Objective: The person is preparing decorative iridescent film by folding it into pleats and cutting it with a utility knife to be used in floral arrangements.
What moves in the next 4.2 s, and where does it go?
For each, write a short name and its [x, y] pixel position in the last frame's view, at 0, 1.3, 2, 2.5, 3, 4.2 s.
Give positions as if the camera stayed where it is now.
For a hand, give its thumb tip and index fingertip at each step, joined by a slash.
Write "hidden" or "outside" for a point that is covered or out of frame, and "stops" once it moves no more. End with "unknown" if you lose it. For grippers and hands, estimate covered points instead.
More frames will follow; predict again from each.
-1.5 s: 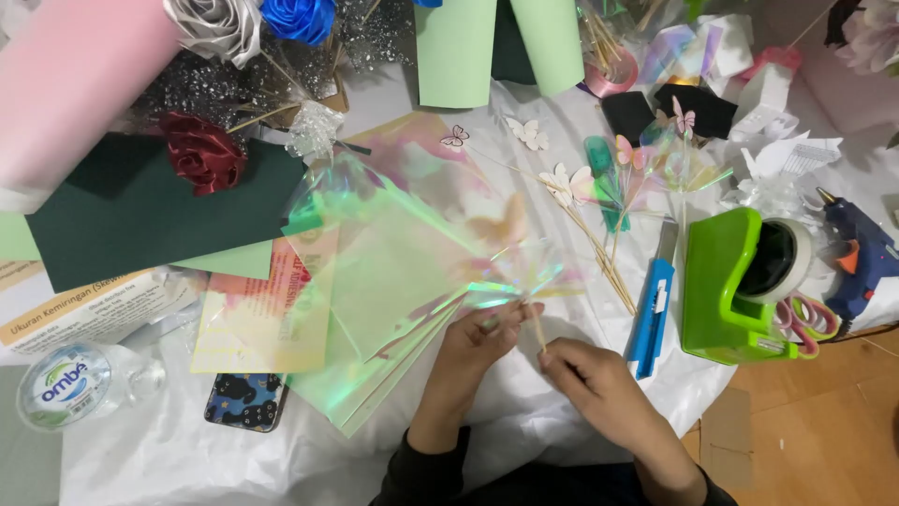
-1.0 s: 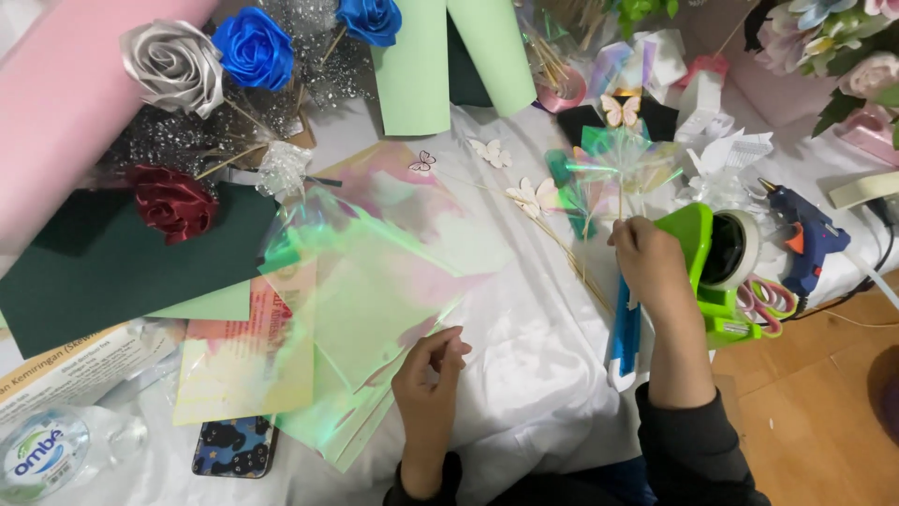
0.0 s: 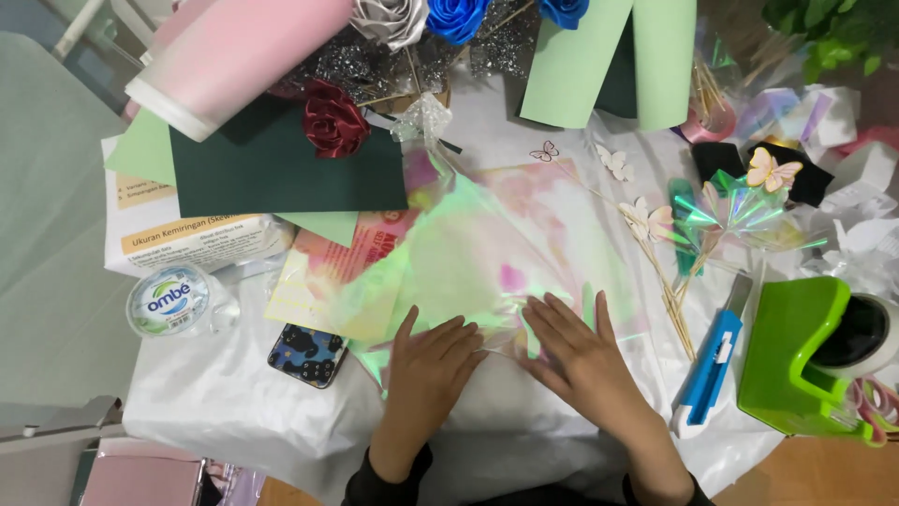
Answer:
iridescent film sheet: [506, 253] [575, 322] [612, 368] [603, 343] [575, 326] [607, 389]
left hand: [484, 351]/[480, 339] [500, 364]/[428, 289] [511, 328]/[456, 262] [493, 295]/[499, 308] [485, 300]/[473, 268] [572, 355]/[577, 337]
right hand: [522, 364]/[523, 312] [637, 366]/[636, 347] [727, 384]/[692, 330] [773, 339]/[715, 278] [676, 357]/[663, 320] [662, 366]/[660, 351]

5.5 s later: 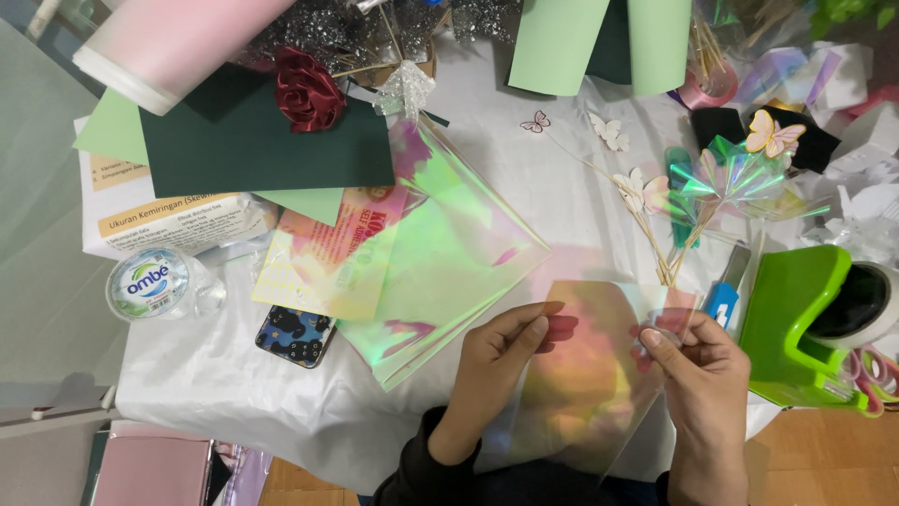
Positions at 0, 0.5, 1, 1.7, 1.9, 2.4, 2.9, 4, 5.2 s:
iridescent film sheet: [590, 358] [591, 358] [585, 360] [512, 293] stops
left hand: [543, 322]/[562, 309] [547, 328]/[563, 312] [540, 327]/[557, 313] [456, 225]/[464, 217] [458, 230]/[464, 221] [478, 262]/[447, 244] [464, 278]/[454, 256] [465, 284]/[459, 259] [467, 289]/[468, 267]
right hand: [650, 337]/[660, 321] [650, 335]/[657, 320] [644, 334]/[653, 317] [518, 310]/[540, 247] [514, 314]/[532, 253] [512, 315]/[531, 253] [510, 315]/[542, 246] [504, 321]/[541, 252] [518, 311]/[545, 256]

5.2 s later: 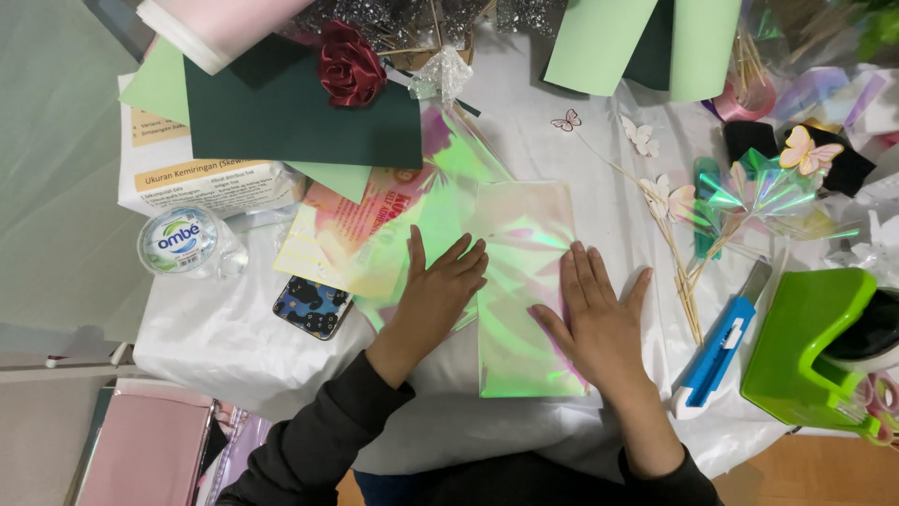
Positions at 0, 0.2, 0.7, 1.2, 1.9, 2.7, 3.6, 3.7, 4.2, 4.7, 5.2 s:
iridescent film sheet: [530, 288] [530, 289] [529, 290] [535, 290] [535, 269] [543, 272] stops
blue utility knife: [718, 346] [718, 346] [718, 346] [718, 346] [718, 346] [718, 346] [718, 346] [718, 346] [735, 324] [701, 458] [625, 462]
left hand: [483, 280]/[486, 259] [486, 275]/[491, 254] [598, 281]/[577, 236] [568, 230]/[574, 207] [568, 211]/[576, 180] [580, 212]/[587, 181] [584, 246]/[583, 216] [582, 244]/[584, 216] [593, 247]/[583, 214] stops
right hand: [532, 307]/[564, 255] [531, 306]/[564, 256] [536, 306]/[565, 261] [534, 301]/[568, 253] [543, 277]/[573, 231] [558, 414]/[598, 341] [553, 396]/[605, 341] [553, 408]/[605, 344] [706, 362]/[751, 330] [697, 481]/[704, 428] [621, 465]/[618, 412]

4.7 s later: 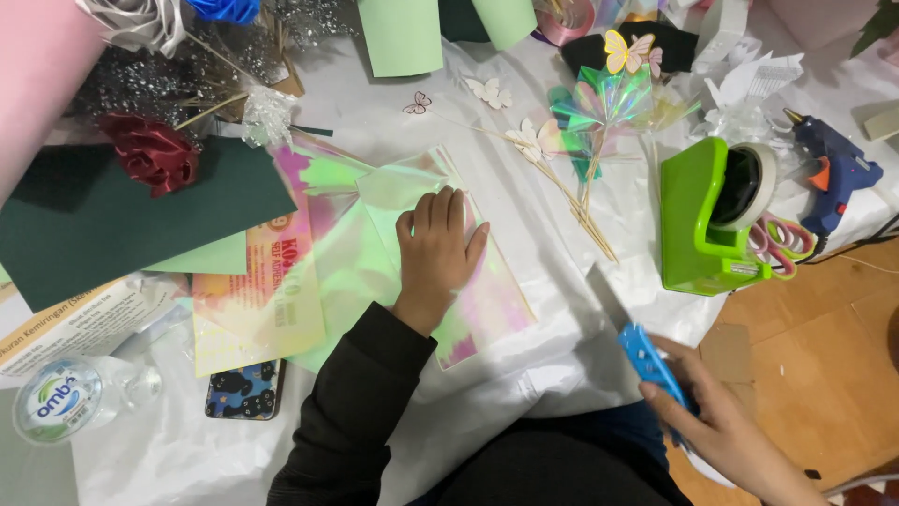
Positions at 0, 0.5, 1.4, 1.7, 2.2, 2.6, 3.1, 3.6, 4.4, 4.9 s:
blue utility knife: [650, 365] [590, 400] [551, 354] [549, 353] [551, 352] [561, 359] [575, 368] [554, 380] [550, 378] [549, 371]
left hand: [483, 221]/[456, 196] [479, 222]/[457, 197] [486, 233]/[461, 195] [485, 238]/[463, 199] [509, 248]/[460, 199] [511, 249]/[460, 199] [512, 251]/[463, 200] [521, 270]/[475, 214] [513, 261]/[478, 214] [519, 269]/[479, 215]
right hand: [647, 392]/[639, 340] [580, 408]/[564, 360] [544, 368]/[535, 315] [543, 369]/[535, 316] [544, 367]/[551, 305] [555, 368]/[562, 312] [571, 380]/[582, 353] [550, 396]/[555, 371] [541, 390]/[533, 342] [544, 380]/[539, 345]

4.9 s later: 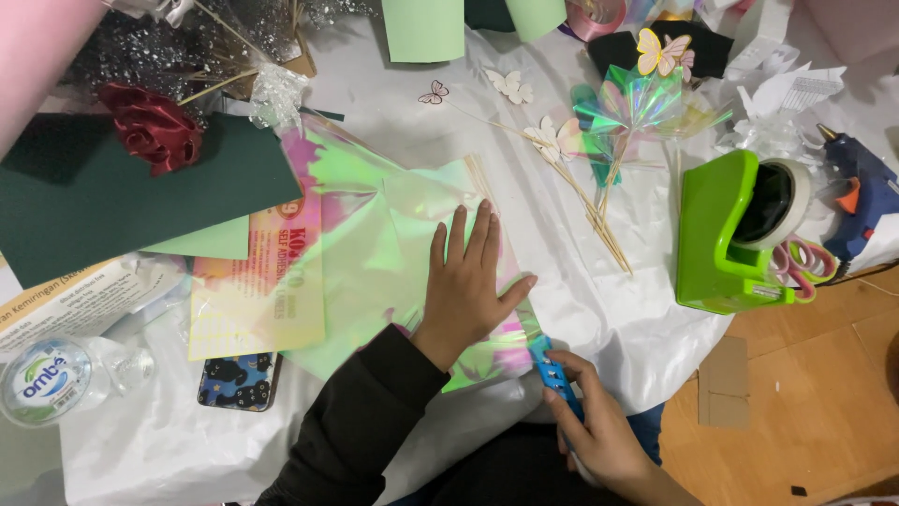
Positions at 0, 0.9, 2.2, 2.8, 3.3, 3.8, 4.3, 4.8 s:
blue utility knife: [556, 382] [567, 379] [541, 323] [554, 328] [544, 310] [547, 314] [531, 290] [539, 281]
left hand: [534, 277]/[497, 217] [536, 276]/[498, 216] [538, 278]/[495, 214] [508, 257]/[495, 214] [506, 258]/[491, 214] [516, 266]/[493, 213] stops
right hand: [551, 393]/[547, 356] [559, 392]/[550, 359] [541, 351]/[541, 309] [554, 356]/[552, 316] [544, 342]/[546, 296] [558, 361]/[545, 308] [538, 327]/[523, 277] [552, 317]/[537, 270]

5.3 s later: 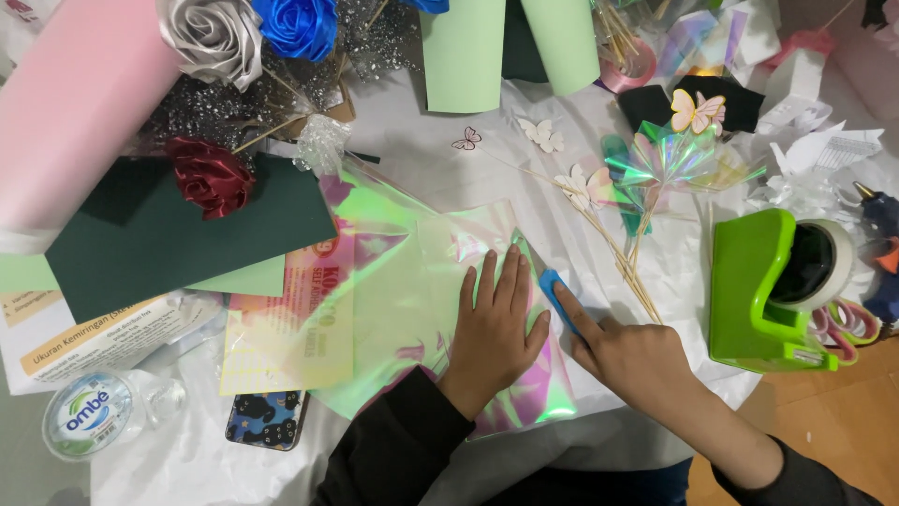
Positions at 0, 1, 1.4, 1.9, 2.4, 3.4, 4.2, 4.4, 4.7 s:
iridescent film sheet: [500, 318] [499, 319] [499, 322] [504, 319] [501, 321] [496, 318] [494, 314] [488, 337] [526, 382]
blue utility knife: [559, 299] [560, 290] [558, 289] [544, 278] [550, 281] [584, 247] [605, 261] stops
left hand: [548, 310]/[526, 259] [538, 258]/[518, 246] [514, 247]/[513, 217] [512, 244]/[511, 212] [512, 245]/[513, 213] [511, 240]/[512, 223] [518, 341]/[518, 312] [540, 463]/[510, 401] [557, 502]/[519, 402]
right hand: [572, 335]/[557, 289] [580, 326]/[568, 288] [580, 328]/[561, 281] [557, 318]/[542, 269] [558, 314]/[548, 269] [583, 277]/[604, 242] [539, 411]/[540, 350] [523, 442]/[513, 394] [613, 440]/[584, 431]

